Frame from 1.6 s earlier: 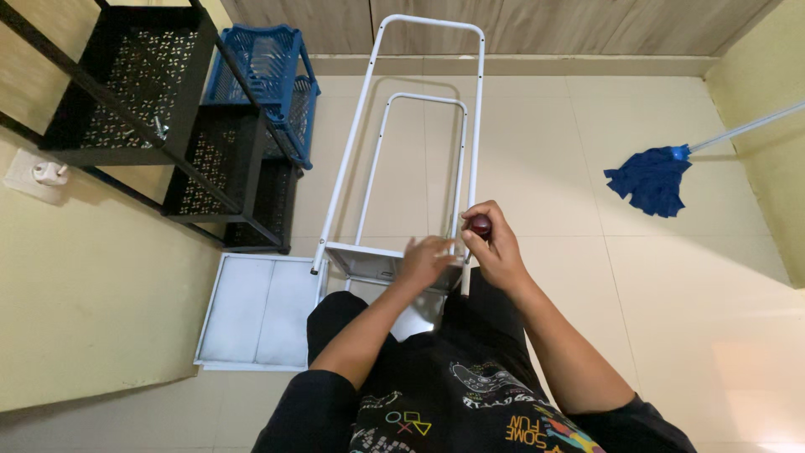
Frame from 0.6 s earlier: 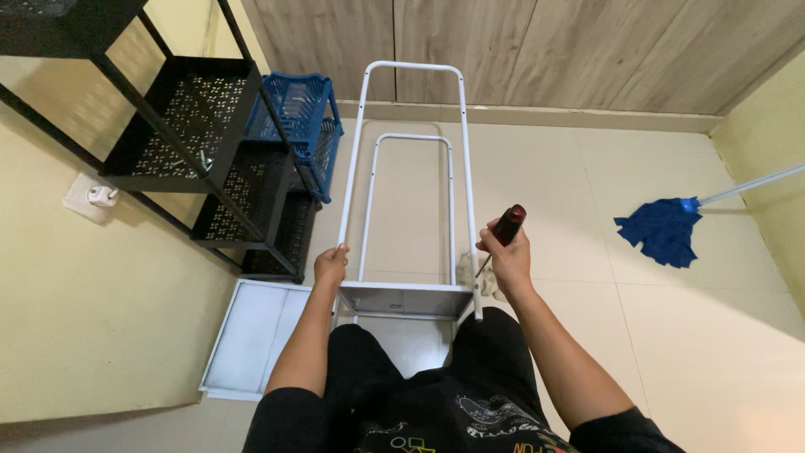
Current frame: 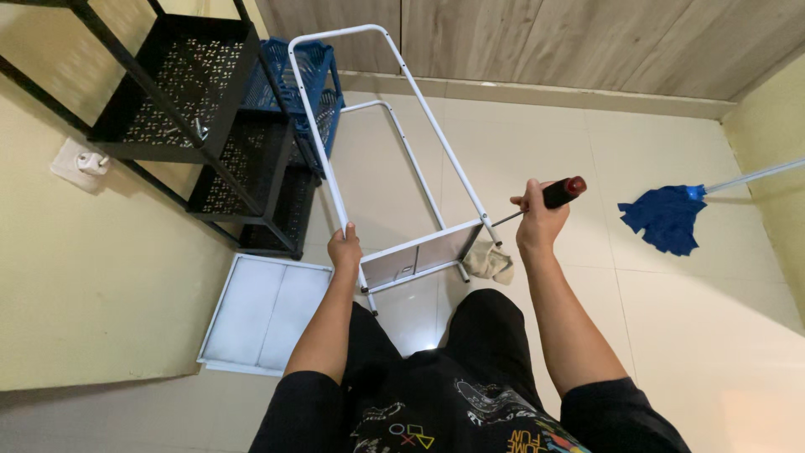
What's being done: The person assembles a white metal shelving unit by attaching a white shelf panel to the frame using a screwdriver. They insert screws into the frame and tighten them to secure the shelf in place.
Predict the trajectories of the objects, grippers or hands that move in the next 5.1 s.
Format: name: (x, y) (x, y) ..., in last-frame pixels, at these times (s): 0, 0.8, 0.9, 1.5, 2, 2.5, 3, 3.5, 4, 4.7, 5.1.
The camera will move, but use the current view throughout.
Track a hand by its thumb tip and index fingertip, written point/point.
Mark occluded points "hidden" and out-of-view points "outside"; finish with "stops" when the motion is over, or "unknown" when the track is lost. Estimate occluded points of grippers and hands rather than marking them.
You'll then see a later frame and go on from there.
white metal shelf frame with panel: (390, 189) (397, 174) (397, 174) (395, 177) (395, 172) (397, 172) (401, 171) (404, 165) stops
red and black screwdriver: (547, 199) (524, 176) (527, 177) (523, 182) (528, 183) (499, 171) (500, 182) (499, 183) (498, 178) (501, 180) (512, 178)
left hand: (351, 223)/(357, 236) (412, 221)/(399, 193) (435, 220)/(426, 192) (484, 203)/(476, 200) (483, 210)/(476, 203) (482, 211)/(474, 208) (485, 214)/(478, 209) (480, 209)/(487, 188) (493, 197)/(495, 196) (493, 195)/(499, 191) (500, 197)/(499, 194)
right hand: (530, 182)/(536, 191) (510, 161)/(515, 171) (510, 162)/(516, 172) (506, 169)/(514, 178) (510, 171)/(516, 180) (485, 176)/(508, 145) (481, 181)/(490, 176) (491, 193)/(491, 175) (492, 183)/(509, 151) (509, 177)/(516, 146) (501, 169)/(528, 145)

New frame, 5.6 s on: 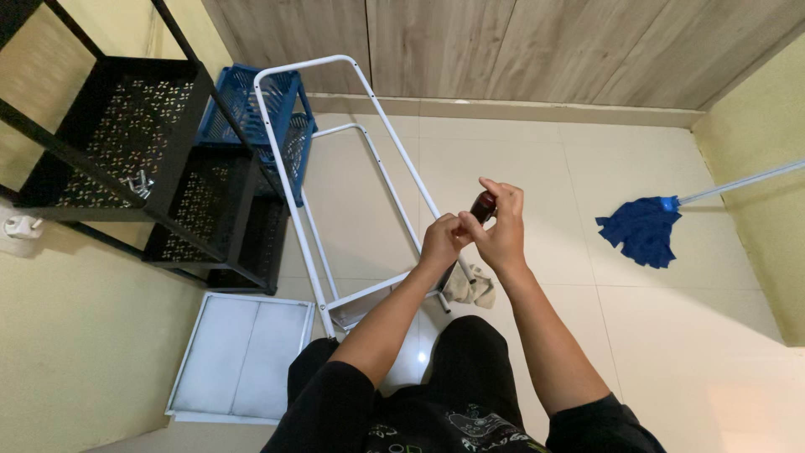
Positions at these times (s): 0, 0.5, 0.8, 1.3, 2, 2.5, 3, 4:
right hand: (464, 214)/(484, 179) (471, 216)/(485, 183) (470, 211)/(491, 185) (479, 211)/(487, 180) (467, 212)/(488, 188) (470, 212)/(488, 176) (481, 207)/(502, 183) (474, 217)/(488, 183)

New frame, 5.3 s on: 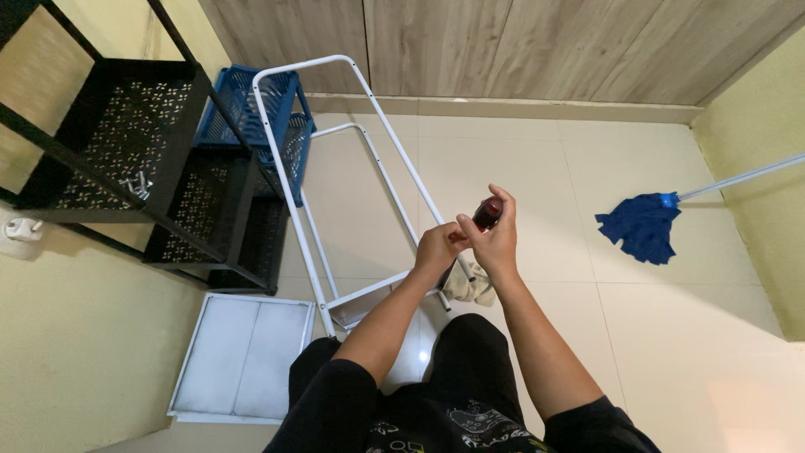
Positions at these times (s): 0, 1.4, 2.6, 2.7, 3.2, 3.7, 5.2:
red and black screwdriver: (482, 220) (476, 212) (519, 238) (520, 235) (486, 224) (488, 223) (491, 218)
left hand: (474, 241)/(465, 240) (469, 239)/(467, 234) (454, 248)/(460, 244) stops
right hand: (461, 218)/(492, 190) (463, 218)/(501, 173) (502, 227)/(513, 220) (505, 223)/(517, 213) (469, 217)/(481, 208) (472, 217)/(484, 208) (475, 213)/(488, 202)

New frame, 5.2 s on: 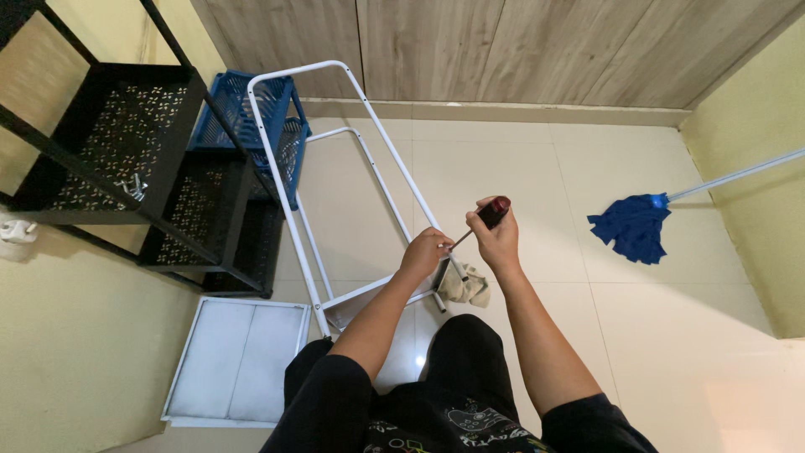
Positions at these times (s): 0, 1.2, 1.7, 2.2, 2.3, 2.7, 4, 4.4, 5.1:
red and black screwdriver: (484, 219) (467, 208) (475, 219) (467, 214) (470, 218) (467, 214) (478, 221) (471, 212) (472, 213)
left hand: (446, 250)/(451, 245) (461, 241)/(455, 234) stops
right hand: (468, 214)/(481, 203) (467, 211)/(476, 182) (458, 214)/(483, 180) (457, 216)/(473, 180) (455, 219)/(477, 179) (462, 217)/(478, 194) (462, 211)/(493, 184) (464, 211)/(489, 188) (459, 216)/(482, 186)

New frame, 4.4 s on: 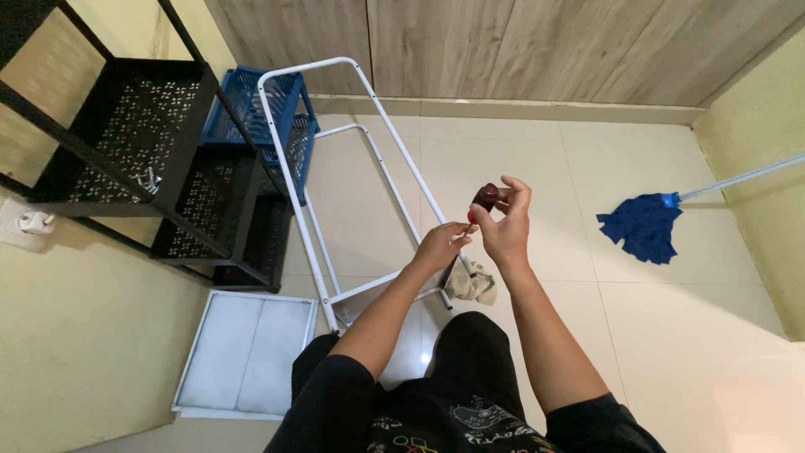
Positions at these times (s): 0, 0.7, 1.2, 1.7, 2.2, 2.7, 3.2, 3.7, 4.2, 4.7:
red and black screwdriver: (481, 208) (482, 209) (482, 214) (522, 234) (484, 238) (475, 241) (472, 249) (475, 249) stops
left hand: (472, 238)/(475, 229) (473, 241)/(469, 230) (469, 246)/(465, 232) (457, 247)/(455, 247) (459, 248)/(457, 243) (451, 241)/(449, 240) (457, 264)/(458, 255) (453, 264)/(456, 256) (451, 258)/(456, 257) (456, 256)/(457, 257)
right hand: (474, 206)/(499, 184) (468, 212)/(492, 182) (469, 211)/(487, 190) (503, 222)/(518, 215) (468, 242)/(481, 225) (460, 249)/(472, 234) (457, 252)/(463, 244) (457, 249)/(460, 235) stops

